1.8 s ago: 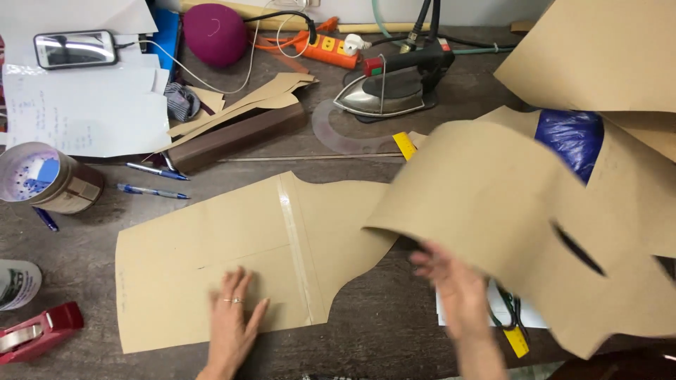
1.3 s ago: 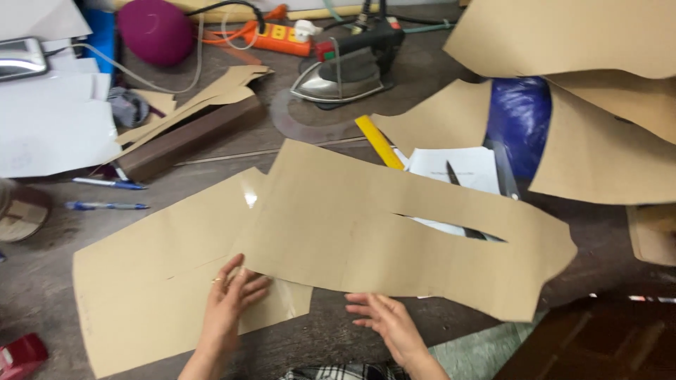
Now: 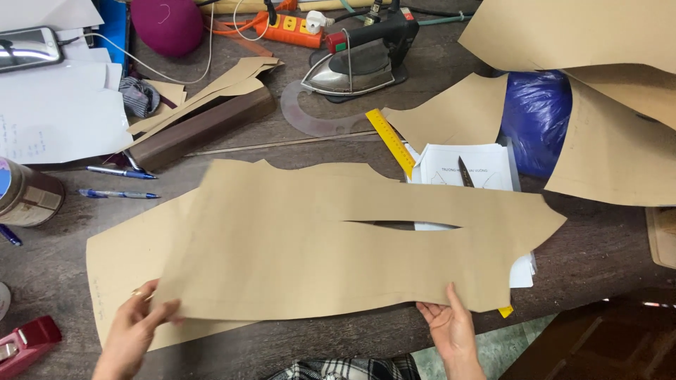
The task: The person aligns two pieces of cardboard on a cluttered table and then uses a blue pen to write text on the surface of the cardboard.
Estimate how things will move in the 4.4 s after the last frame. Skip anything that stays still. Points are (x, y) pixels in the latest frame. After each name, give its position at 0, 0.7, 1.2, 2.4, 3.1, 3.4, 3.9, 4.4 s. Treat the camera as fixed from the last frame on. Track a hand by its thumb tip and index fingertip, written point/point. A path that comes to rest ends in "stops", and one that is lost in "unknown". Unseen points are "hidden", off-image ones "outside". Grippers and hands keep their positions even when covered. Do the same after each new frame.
brown cardboard pattern with a slit: (349, 243) (316, 247) (314, 246) (309, 242) (308, 240) (293, 248) (251, 254) (224, 248)
left hand: (175, 301)/(163, 281) (153, 332)/(152, 315) (155, 331)/(154, 315) (133, 307)/(120, 292) (149, 317)/(146, 302) (155, 341)/(147, 330) outside/(182, 362) outside
right hand: (449, 285)/(438, 284) (420, 281)/(425, 284) (409, 284)/(410, 297) (404, 275)/(404, 289) (401, 264)/(402, 265) (390, 257)/(400, 255) (350, 224)/(356, 214) (323, 220)/(335, 212)

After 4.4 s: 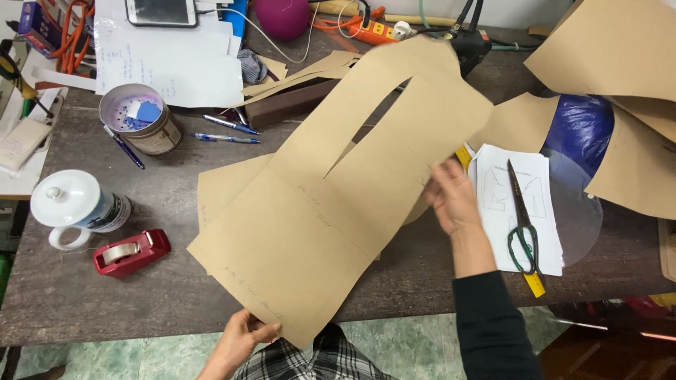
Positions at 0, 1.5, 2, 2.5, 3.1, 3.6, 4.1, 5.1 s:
brown cardboard pattern with a slit: (336, 185) (347, 188) (351, 191) stops
left hand: (278, 323)/(277, 315) (239, 259)/(233, 252) (253, 263)/(251, 258) (257, 269)/(255, 263) (257, 270)/(256, 263) (257, 270)/(257, 264) stops
right hand: (432, 167)/(440, 163) (400, 254)/(402, 240) (406, 248)/(407, 242) (401, 249)/(405, 243) (402, 249)/(405, 243) stops

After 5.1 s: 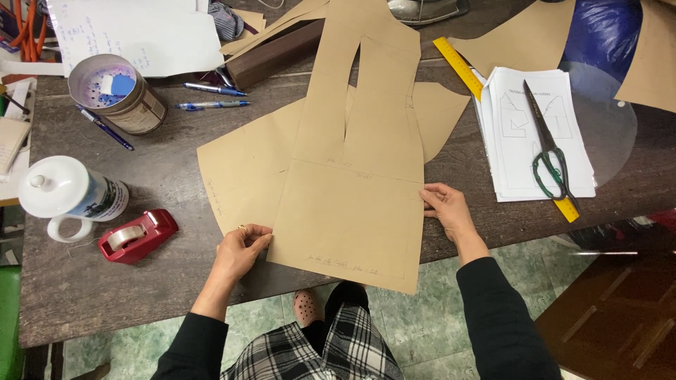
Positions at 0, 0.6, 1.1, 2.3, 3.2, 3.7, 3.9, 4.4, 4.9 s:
brown cardboard pattern with a slit: (356, 144) (355, 144) (355, 145) (356, 144) (356, 145) (357, 142) (357, 141) (355, 132) (328, 95)
left hand: (270, 238)/(270, 234) (270, 239)/(269, 235) (270, 239)/(269, 236) (271, 241)/(269, 238) (274, 243)/(271, 241) (279, 241)/(275, 243) (288, 233)/(280, 242) (291, 221)/(289, 212) (291, 212)/(288, 202)
right hand: (421, 192)/(421, 187) (420, 192)/(421, 187) (420, 191)/(421, 188) (421, 191)/(422, 188) (422, 192)/(423, 189) (418, 190)/(420, 187) (420, 189)/(418, 189) (418, 177)/(418, 173) (419, 122)/(421, 115)

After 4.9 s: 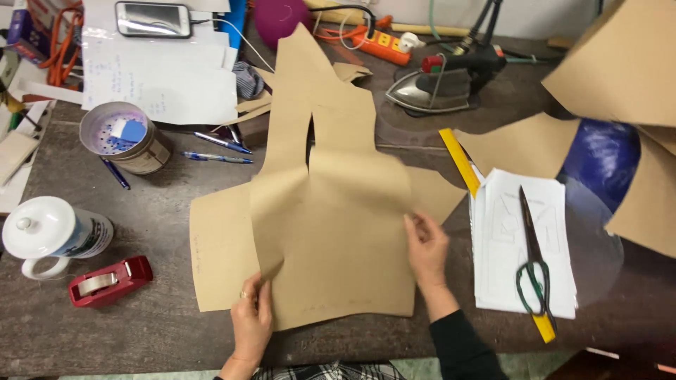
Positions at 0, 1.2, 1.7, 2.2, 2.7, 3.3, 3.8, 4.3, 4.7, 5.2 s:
brown cardboard pattern with a slit: (325, 179) (325, 153) (320, 146) (312, 139) (312, 144) (312, 155) stops
translucent blue pen with grey grip: (218, 158) (218, 158) (218, 158) (218, 158) (217, 162) (350, 180) (376, 195) (378, 193) (376, 190) (202, 174)
left hand: (267, 288)/(265, 277) (295, 256)/(290, 246) (281, 246)/(277, 242) (261, 235)/(254, 232) (257, 229)/(255, 228) (257, 239)/(257, 234) (264, 218)/(254, 225) (311, 174)/(318, 170) stops
right hand: (407, 221)/(411, 212) (397, 183)/(401, 176) (266, 170)/(264, 172) (234, 150)/(233, 152) (235, 161)/(237, 164) (328, 173)/(333, 173) (358, 185)/(359, 186) (358, 181)/(359, 180) (358, 174)/(358, 170) (224, 171)/(221, 168)

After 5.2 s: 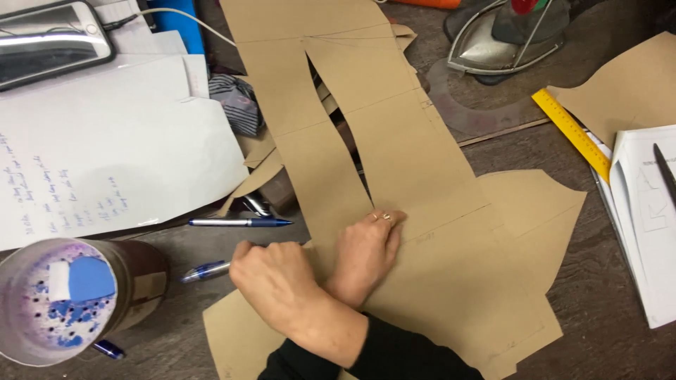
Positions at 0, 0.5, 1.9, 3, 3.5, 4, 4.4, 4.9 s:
silver pen with blue ends: (241, 223) (222, 223) (491, 243) (493, 237) stops
left hand: (397, 227)/(404, 219) (398, 222)/(404, 216) (406, 221)/(411, 216) stops
right hand: (263, 267)/(259, 267) (257, 221)/(254, 227) (462, 238)/(462, 239) (465, 234)/(467, 235) stops

